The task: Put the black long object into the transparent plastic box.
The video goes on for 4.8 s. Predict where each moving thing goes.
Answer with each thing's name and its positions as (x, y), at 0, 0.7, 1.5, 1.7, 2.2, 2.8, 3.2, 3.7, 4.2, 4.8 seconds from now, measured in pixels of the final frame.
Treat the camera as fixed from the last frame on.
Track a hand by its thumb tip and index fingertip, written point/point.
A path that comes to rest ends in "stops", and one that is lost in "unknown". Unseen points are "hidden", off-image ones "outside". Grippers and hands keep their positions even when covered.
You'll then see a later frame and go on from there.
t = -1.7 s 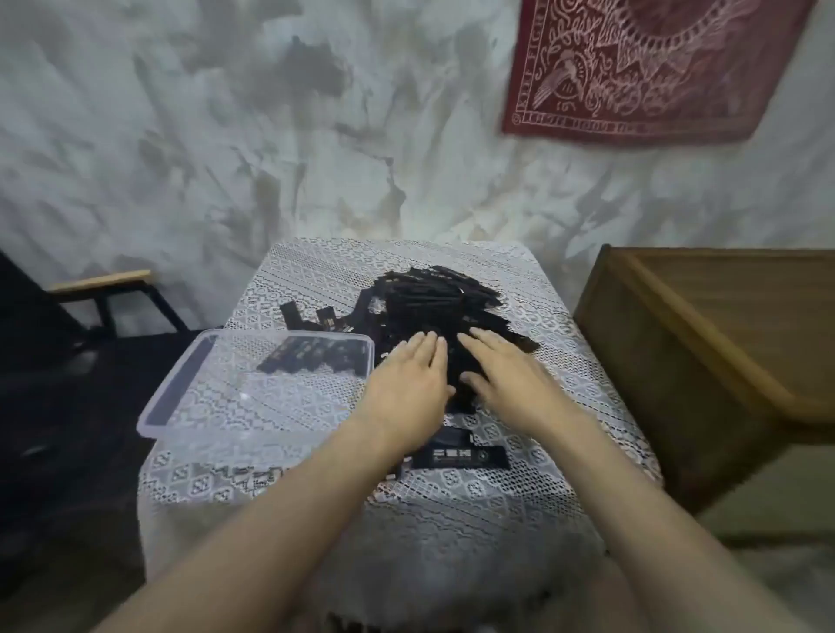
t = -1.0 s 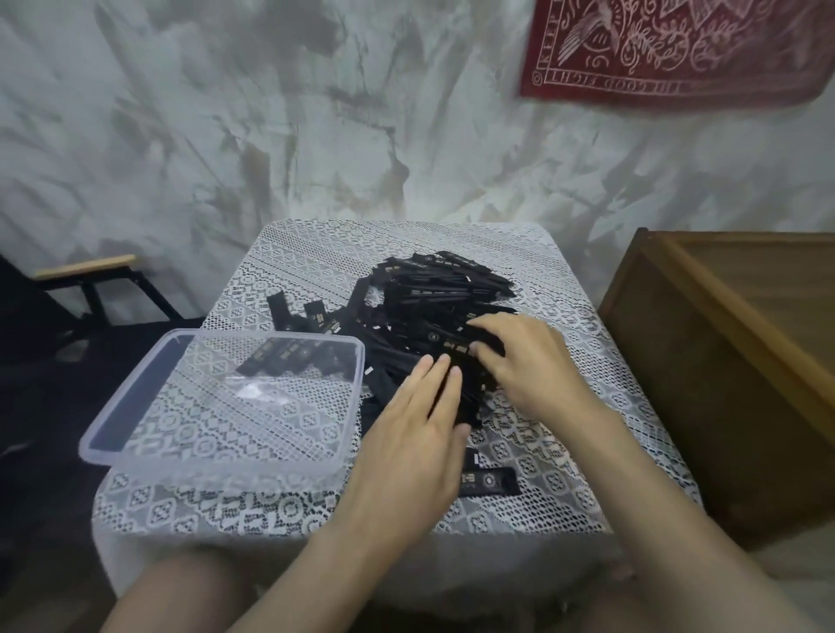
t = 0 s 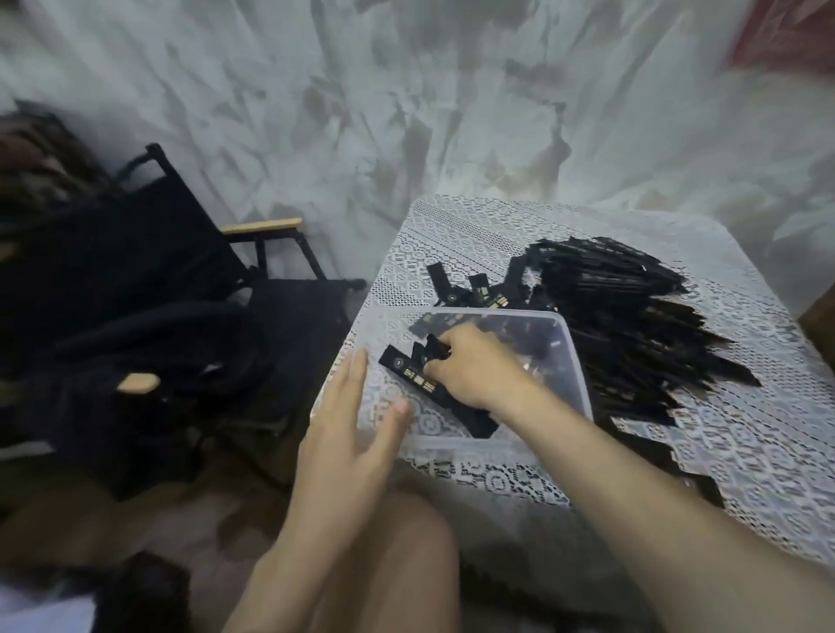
transparent plastic box: (467, 381) (481, 393) (489, 409) (488, 410) (487, 415) (512, 458) (515, 460) (509, 449) (486, 415) (476, 417)
bunch of black sachets: (433, 388) (392, 408) (393, 426) (387, 427) (393, 436) (402, 461) (400, 454) (402, 445) (396, 446) (394, 447)
bunch of black sachets: (665, 467) (665, 467) (665, 467) (665, 467) (665, 467) (665, 467) (665, 467) (665, 467) (665, 467) (647, 455)
left hand: (404, 400)/(362, 339) (428, 449)/(370, 356) (432, 486)/(363, 389) (432, 487)/(364, 389) (432, 494)/(361, 403) (450, 561)/(389, 462) (432, 553)/(423, 490) (412, 546)/(410, 483) (423, 518)/(409, 498) (431, 533)/(411, 509)
right hand: (424, 362)/(438, 351) (390, 411)/(408, 408) (384, 417)/(400, 420) (399, 406)/(390, 401) (372, 420)/(393, 428) (397, 447)/(402, 444) (412, 445)/(408, 447) (428, 432)/(414, 434) (525, 428)/(497, 420) (634, 482)/(637, 429)

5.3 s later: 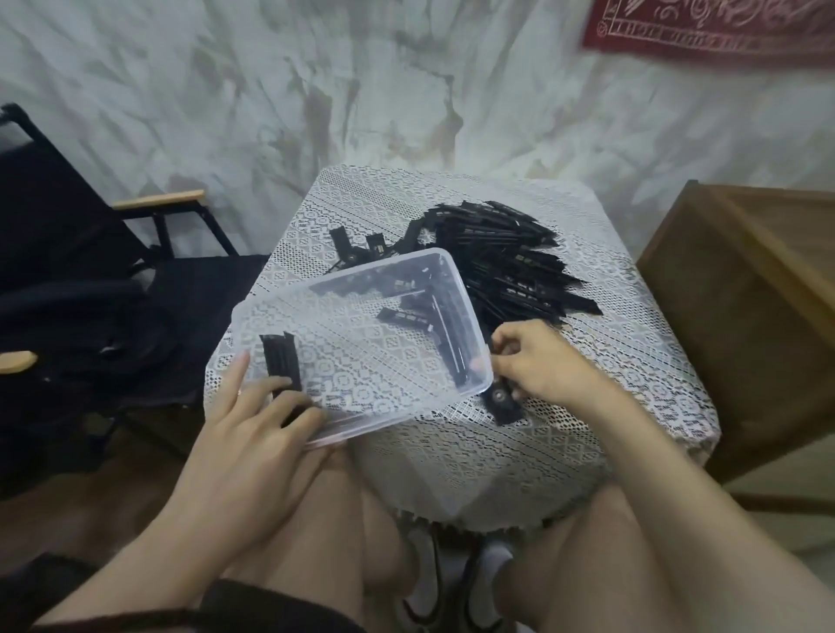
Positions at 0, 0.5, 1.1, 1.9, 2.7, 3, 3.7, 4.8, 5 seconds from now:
transparent plastic box: (363, 345) (363, 347) (365, 340) (375, 338) (376, 339) (374, 340) (381, 357) (367, 353) (366, 352)
bunch of black sachets: (497, 389) (489, 394) (523, 363) (341, 366) (312, 371) (307, 373) stops
left hand: (321, 438)/(308, 426) (318, 439)/(306, 430) (342, 420)/(316, 417) (334, 432)/(315, 426) (330, 431)/(321, 403) (328, 437)/(325, 401) (315, 446)/(308, 435) (318, 449)/(317, 433) (317, 446)/(317, 432)
right hand: (473, 364)/(489, 367) (457, 369)/(475, 357) (504, 355)/(502, 358) (314, 362)/(347, 346) (318, 366)/(322, 365) (313, 361)/(318, 362) (324, 365)/(319, 376) (488, 332)/(492, 330) (496, 336)/(502, 333)

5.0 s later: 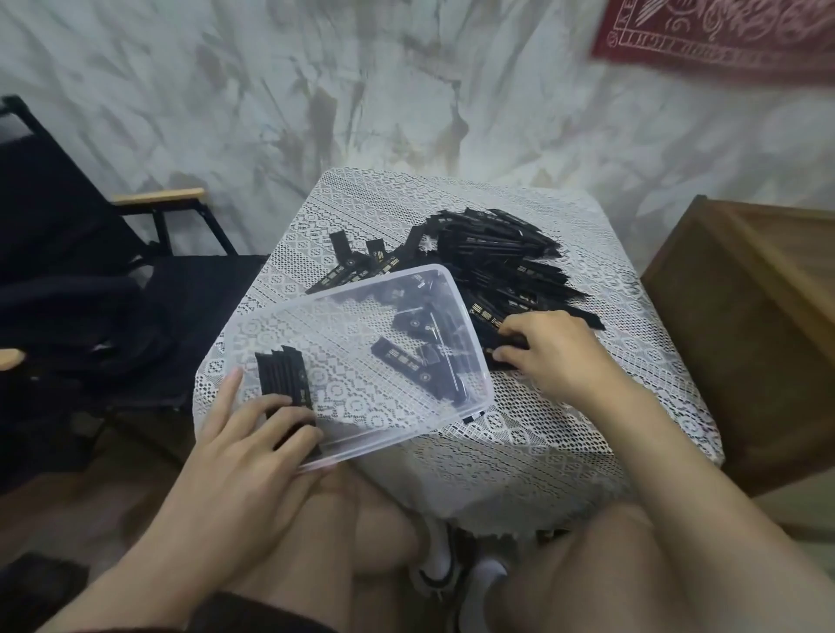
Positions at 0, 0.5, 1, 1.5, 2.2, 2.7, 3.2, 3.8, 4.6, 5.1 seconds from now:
transparent plastic box: (361, 363) (364, 361) (367, 359) (359, 365) (383, 356) (385, 358) (384, 364) (379, 367) (348, 359) (338, 357)
bunch of black sachets: (497, 330) (497, 333) (502, 333) (369, 309) (334, 387) (330, 389) (324, 392) (323, 393) hidden hidden
bunch of black sachets: hidden hidden hidden hidden hidden hidden hidden (406, 375) (422, 372) (457, 369)
left hand: (307, 461)/(308, 444) (314, 452)/(311, 442) (323, 442)/(313, 438) (324, 454)/(313, 444) (339, 452)/(328, 417) (340, 461)/(334, 418) (352, 469)/(337, 435) (354, 464)/(334, 443) (324, 463)/(316, 438) (319, 457)/(306, 437)
right hand: (495, 349)/(502, 346) (488, 358)/(503, 355) (489, 342)/(500, 326) (359, 327)/(367, 302) (323, 377)/(343, 365) (331, 376)/(340, 370) (334, 382)/(338, 377) (452, 261)/(442, 272) (427, 364)/(446, 361) (454, 365)/(462, 366)

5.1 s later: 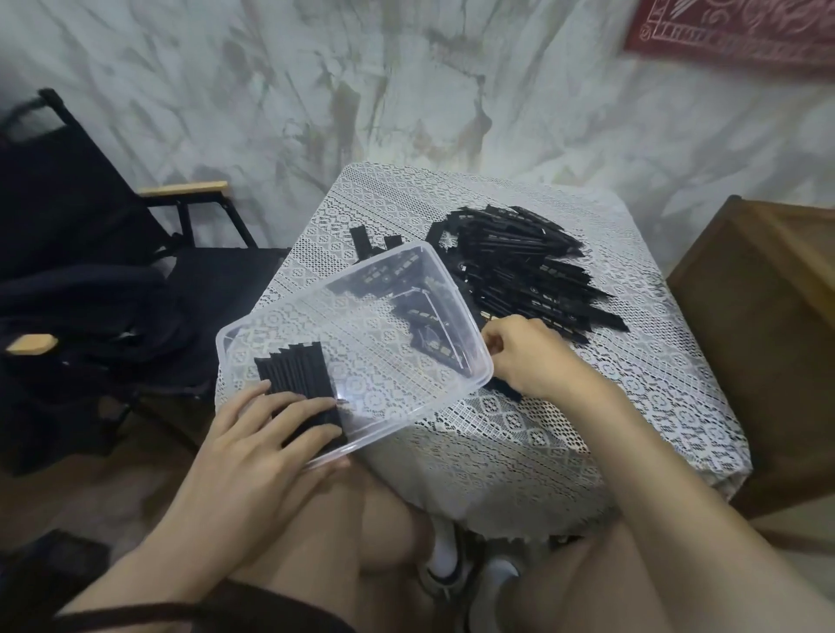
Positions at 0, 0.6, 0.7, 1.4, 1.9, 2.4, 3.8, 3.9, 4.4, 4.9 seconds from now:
bunch of black sachets: (476, 368) (485, 375) (487, 377) (495, 355) (483, 331) (480, 331) (353, 351) (351, 363) (352, 380) (347, 381)
left hand: (339, 450)/(325, 430) (341, 446)/(327, 428) (341, 446)/(328, 428) (344, 443)/(332, 430) (344, 444)/(329, 429) (345, 440)/(331, 427) (346, 442)/(329, 430) (347, 444)/(329, 433) (350, 443)/(337, 415) (351, 446)/(340, 421)
right hand: (473, 363)/(482, 364) (471, 369)/(492, 365) (470, 374)/(483, 365) (496, 369)/(499, 362) (468, 325)/(476, 322) (455, 333)/(471, 338) (345, 351)/(369, 333) (342, 365)/(364, 351) (352, 367)/(348, 362) (350, 374)/(347, 370)

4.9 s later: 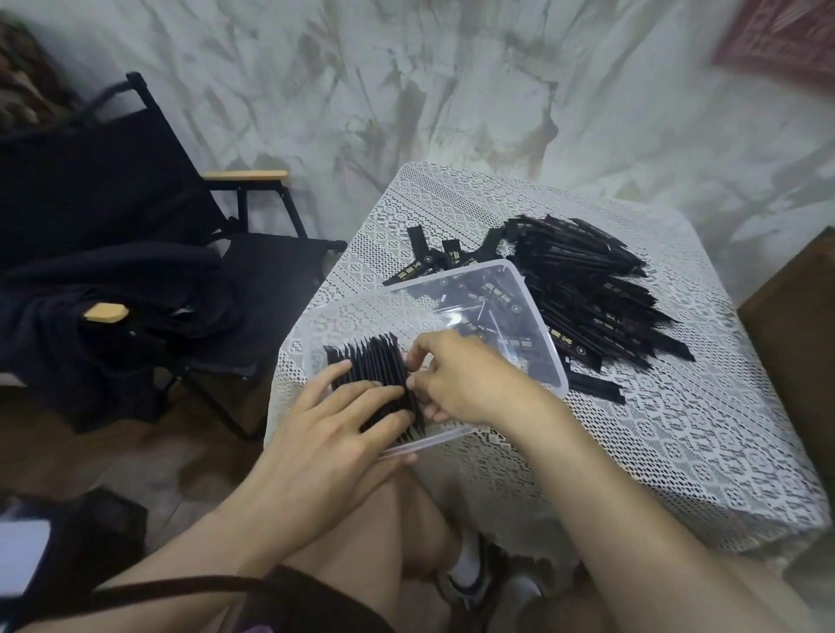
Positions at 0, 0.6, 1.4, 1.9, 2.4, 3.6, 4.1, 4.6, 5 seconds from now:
bunch of black sachets: hidden hidden hidden (577, 336) (582, 334) (584, 335) (578, 345) (475, 306) (434, 358)
left hand: (408, 448)/(396, 421) (411, 459)/(402, 431) (404, 462)/(407, 438) stops
right hand: (406, 375)/(404, 370) (422, 381)/(410, 380) (540, 297)/(523, 298) (557, 343)/(572, 315) (576, 328)/(589, 318) (588, 331)/(591, 316) (571, 357)/(581, 340) (478, 340)/(497, 329) (433, 373)/(451, 353)

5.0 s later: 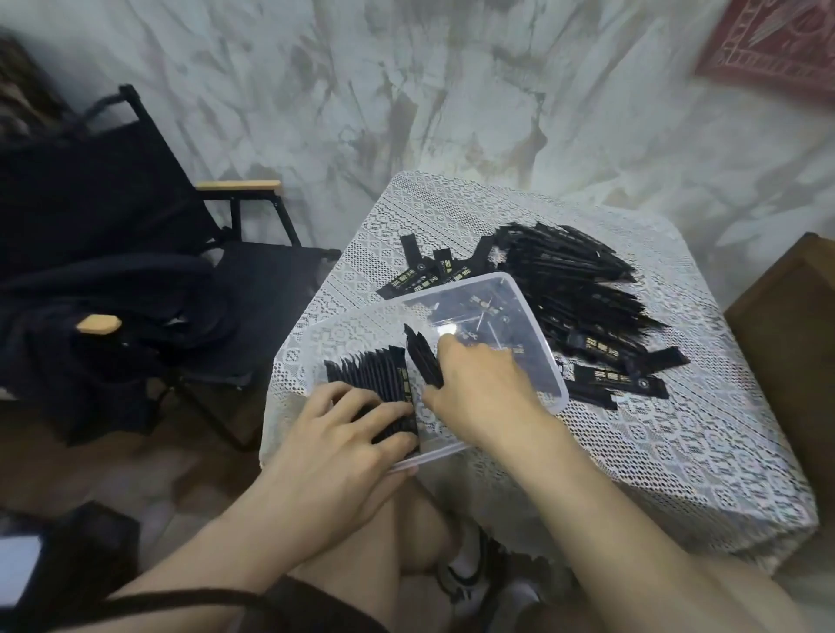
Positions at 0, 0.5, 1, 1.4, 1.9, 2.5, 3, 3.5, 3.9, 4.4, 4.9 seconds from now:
bunch of black sachets: (428, 365) (423, 390) (421, 390) stops
left hand: (407, 462)/(400, 445) (406, 461)/(405, 439) (400, 466)/(395, 422) (401, 464)/(400, 413) (399, 472)/(398, 425) (392, 479)/(399, 432) (405, 483)/(417, 438) (419, 468)/(419, 433) (430, 473)/(418, 442) (438, 470)/(424, 434) (438, 467)/(423, 435)
right hand: (428, 381)/(445, 361) (421, 382)/(424, 361) (415, 387)/(422, 363) (415, 381)/(420, 364) (412, 383)/(413, 360) (410, 393)/(413, 379) (423, 401)/(423, 394) (431, 388)/(425, 390) (435, 393)/(418, 387) (569, 294)/(560, 295) (563, 396)/(577, 387)

